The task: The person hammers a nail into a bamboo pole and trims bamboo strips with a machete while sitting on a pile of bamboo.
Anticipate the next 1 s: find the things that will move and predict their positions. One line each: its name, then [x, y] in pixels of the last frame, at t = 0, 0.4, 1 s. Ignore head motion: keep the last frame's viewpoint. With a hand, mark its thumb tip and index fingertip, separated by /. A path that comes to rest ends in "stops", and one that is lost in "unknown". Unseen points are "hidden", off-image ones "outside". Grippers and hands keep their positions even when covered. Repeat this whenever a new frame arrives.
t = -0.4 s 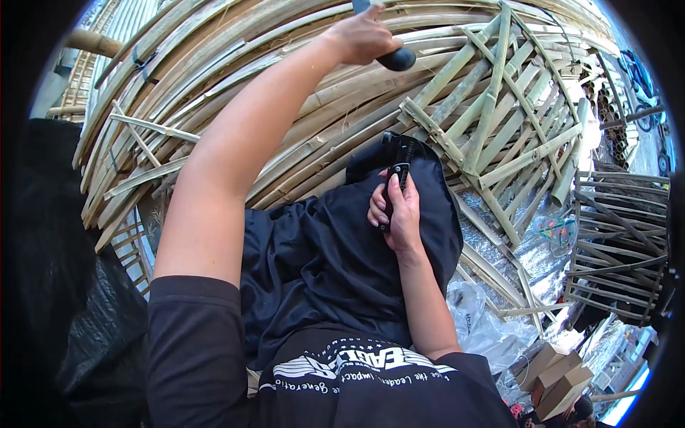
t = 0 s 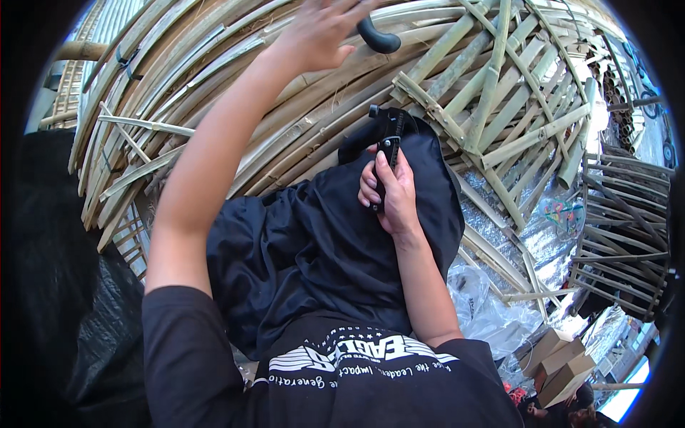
black claw hammer: [387, 152] [393, 172] [489, 282]
left hand: [354, 40]/outside [308, 188]/[300, 167] [307, 219]/[305, 201]
right hand: [380, 152]/[371, 150] [388, 181]/[382, 164] [470, 278]/[477, 282]

